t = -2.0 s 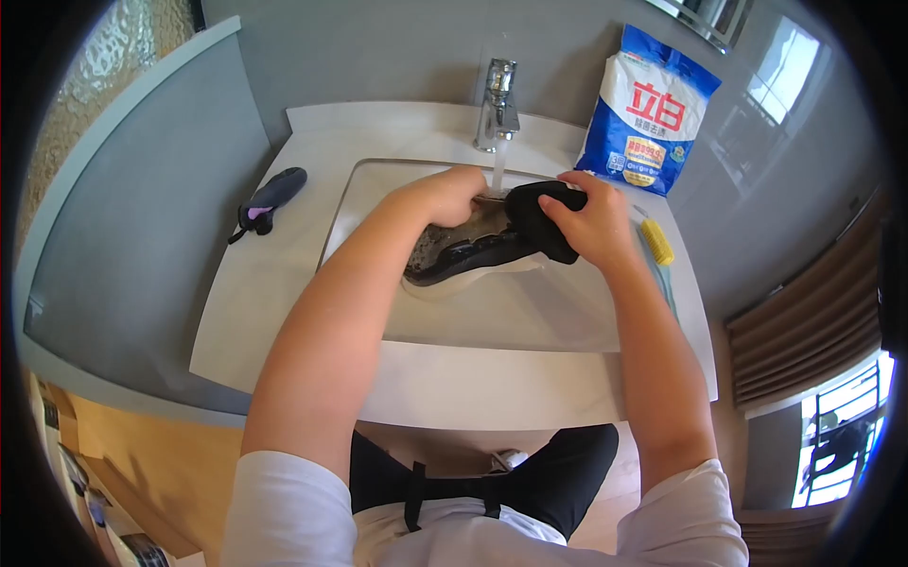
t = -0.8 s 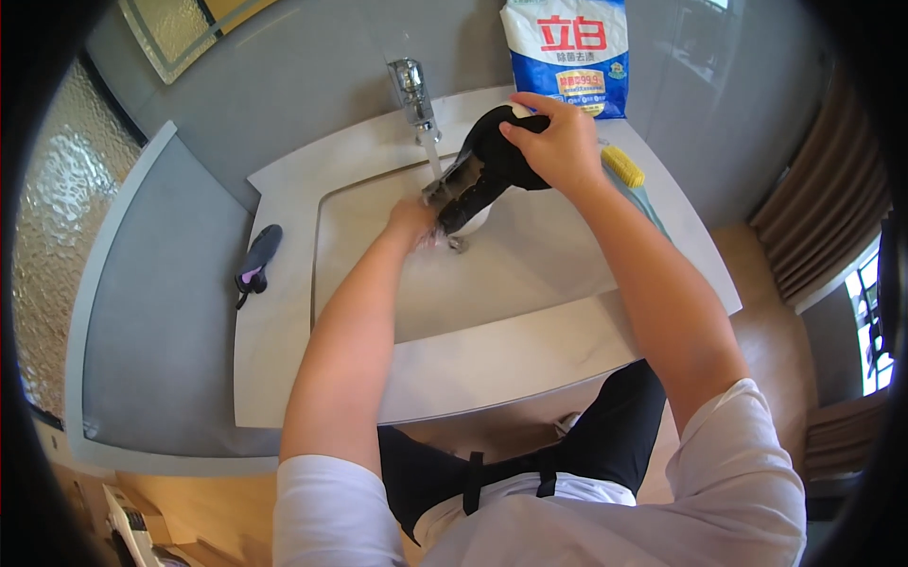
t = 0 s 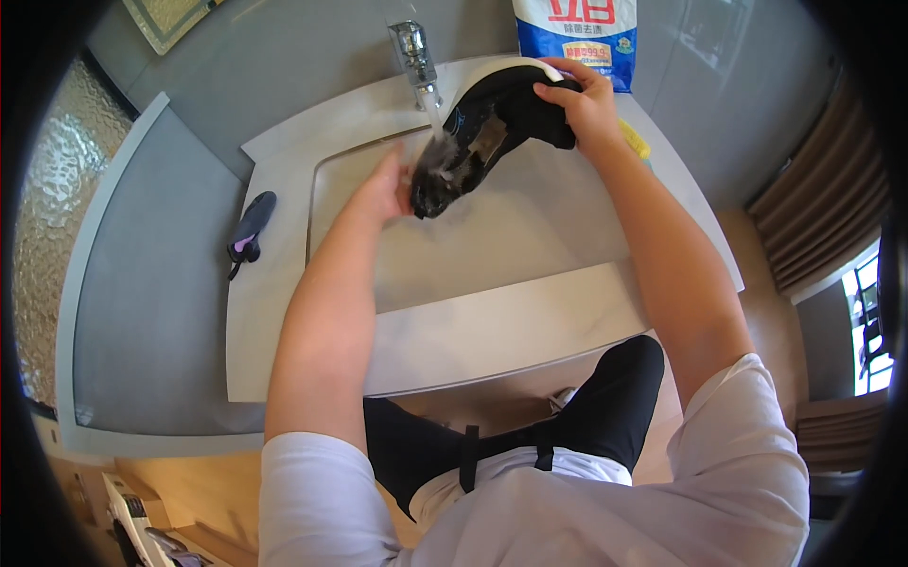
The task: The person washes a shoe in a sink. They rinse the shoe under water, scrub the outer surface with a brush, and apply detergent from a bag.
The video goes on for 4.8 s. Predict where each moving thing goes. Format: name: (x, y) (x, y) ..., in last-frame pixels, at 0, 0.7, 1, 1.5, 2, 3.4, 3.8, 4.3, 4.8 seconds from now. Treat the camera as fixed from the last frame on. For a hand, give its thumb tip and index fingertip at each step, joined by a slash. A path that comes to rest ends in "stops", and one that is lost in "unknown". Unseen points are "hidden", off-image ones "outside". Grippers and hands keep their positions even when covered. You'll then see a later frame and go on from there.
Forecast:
black sneaker with white sole: (490, 125) (454, 157) (427, 175) (407, 171) (362, 166) (384, 168) (382, 170) (375, 163) (388, 162)
left hand: (405, 140)/(432, 162) (383, 136)/(392, 147) (391, 177)/(377, 181) (370, 168)/(356, 174) (320, 169)/(317, 182) (351, 172)/(335, 164) (348, 175)/(327, 162) (339, 169)/(326, 162) (352, 178)/(330, 152)
right hand: (538, 90)/(538, 64) (523, 141)/(526, 132) (489, 144)/(491, 133) (458, 197)/(467, 184) (431, 156)/(416, 182) (442, 135)/(407, 177) (432, 148)/(416, 175) (427, 141)/(433, 166) (448, 133)/(418, 171)

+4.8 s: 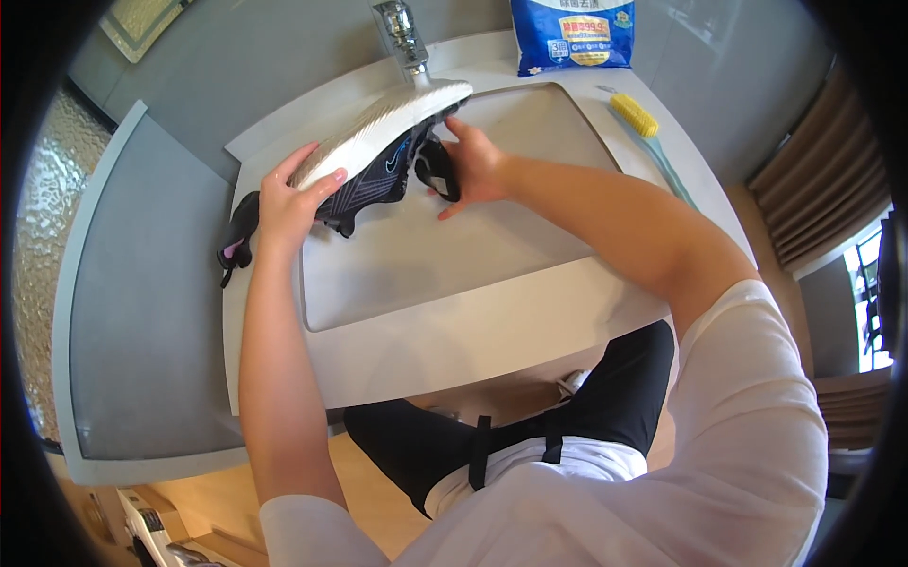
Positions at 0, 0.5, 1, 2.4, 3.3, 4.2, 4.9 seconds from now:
black sneaker with white sole: (380, 153) (394, 155) (395, 130) (382, 142) (425, 148) (475, 129) (487, 126)
left hand: (343, 173)/(318, 148) (353, 177)/(328, 142) (353, 187)/(326, 130) (334, 197)/(317, 150) (336, 145)/(353, 162) (384, 120)/(414, 138) (415, 128)/(424, 140)
right hand: (442, 119)/(412, 161) (444, 145)/(452, 148) (460, 94)/(438, 120) (471, 60)/(443, 90) (457, 81)/(495, 98) (549, 89)/(559, 112) (562, 80)/(563, 100)

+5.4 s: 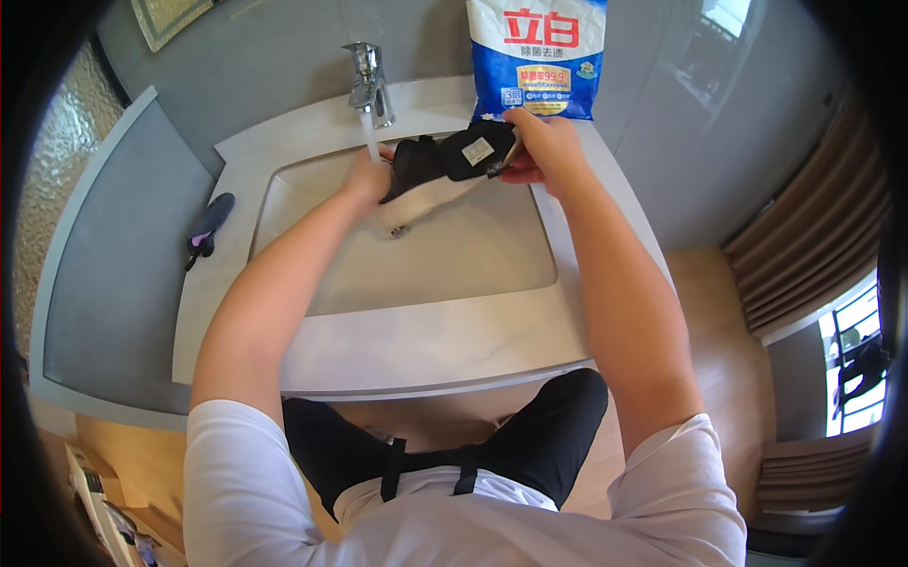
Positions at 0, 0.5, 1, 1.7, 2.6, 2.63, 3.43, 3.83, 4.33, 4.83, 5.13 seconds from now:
black sneaker with white sole: (443, 170) (430, 170) (413, 198) (420, 189) (397, 200) (395, 202) (400, 208) stops
left hand: (385, 157)/(394, 161) (397, 172)/(373, 184) (380, 181)/(382, 169) (402, 165)/(400, 169) (370, 137)/(385, 113) (373, 133)/(386, 117) (400, 113)/(403, 107) (391, 122)/(394, 131) (396, 119)/(399, 126) (388, 130)/(390, 131) (396, 132)/(397, 135)
right hand: (508, 113)/(515, 129) (514, 117)/(506, 134) (482, 131)/(486, 159) (438, 146)/(485, 130) (429, 156)/(461, 121) (426, 158)/(457, 125) (439, 163)/(456, 142) (428, 167)/(445, 137) stops

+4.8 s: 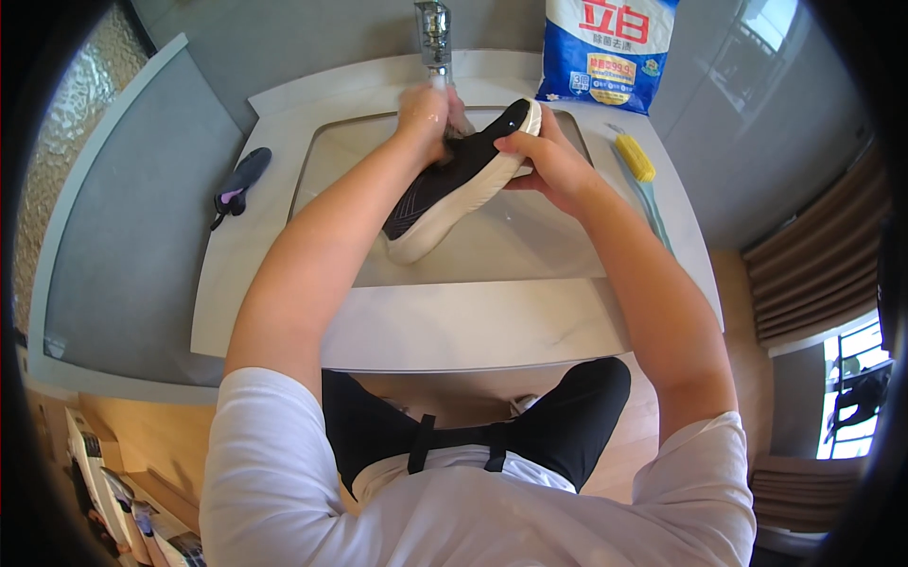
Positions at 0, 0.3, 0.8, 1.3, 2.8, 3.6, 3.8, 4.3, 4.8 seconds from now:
black sneaker with white sole: (460, 176) (460, 178) (462, 177) (466, 177) (396, 155) (415, 184) (418, 185) (422, 203) (401, 206)
left hand: (452, 97)/(455, 98) (461, 100)/(461, 102) (454, 92)/(463, 100) (451, 95)/(462, 107) (331, 167)/(346, 143) (341, 179)/(370, 148) (344, 184)/(380, 154) (351, 190)/(384, 168) (345, 187)/(368, 170)
right hand: (500, 142)/(517, 110) (501, 142)/(518, 112) (501, 140)/(519, 114) (503, 138)/(523, 115) (437, 137)/(455, 130) (470, 144)/(476, 158) (468, 155)/(475, 151) (460, 151)/(478, 165) (456, 192)/(467, 185)

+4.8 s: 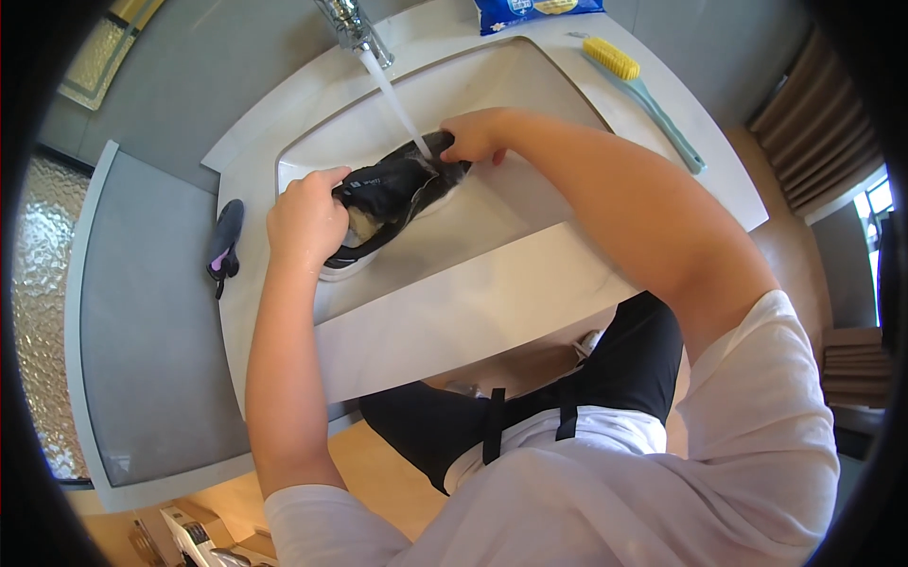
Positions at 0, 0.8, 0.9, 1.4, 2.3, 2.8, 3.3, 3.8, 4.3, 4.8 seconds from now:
black sneaker with white sole: (392, 196) (387, 207) (383, 213) (399, 192) (446, 144) (444, 145) stops
left hand: (325, 202)/(342, 174) (332, 199)/(344, 176) (335, 200)/(341, 179) (340, 219)/(325, 206) (392, 191)/(376, 161) stops
right hand: (442, 159)/(451, 147) (384, 177)/(405, 149) (372, 209)/(399, 176) (439, 95)/(442, 98) (479, 48)/(475, 45) (477, 50)/(470, 45) (473, 52)/(467, 49) (469, 55)/(464, 58) (460, 58)/(458, 58) (442, 72)/(446, 70)

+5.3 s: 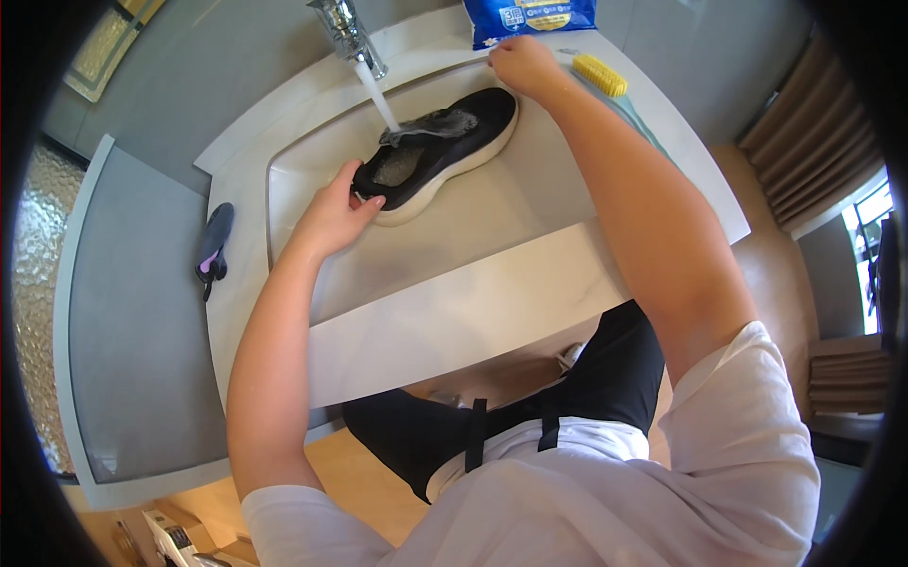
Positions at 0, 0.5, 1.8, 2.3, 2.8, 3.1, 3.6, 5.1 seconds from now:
black sneaker with white sole: (437, 149) (428, 155) (426, 161) (433, 161) (439, 162) (438, 151) (422, 164) (403, 159)
left hand: (378, 201)/(362, 167) (376, 200)/(358, 167) (390, 190)/(371, 170) (408, 201)/(402, 164) (409, 223)/(413, 187) (403, 209)/(405, 179) (386, 204)/(375, 178) (354, 170)/(338, 136)
right hand: (486, 51)/(484, 53) (423, 147)/(440, 122) (408, 120)/(420, 124) (424, 143)/(427, 121) (403, 152)/(415, 151) (482, 106)/(484, 99) (432, 149)/(414, 148) (398, 158)/(403, 137)

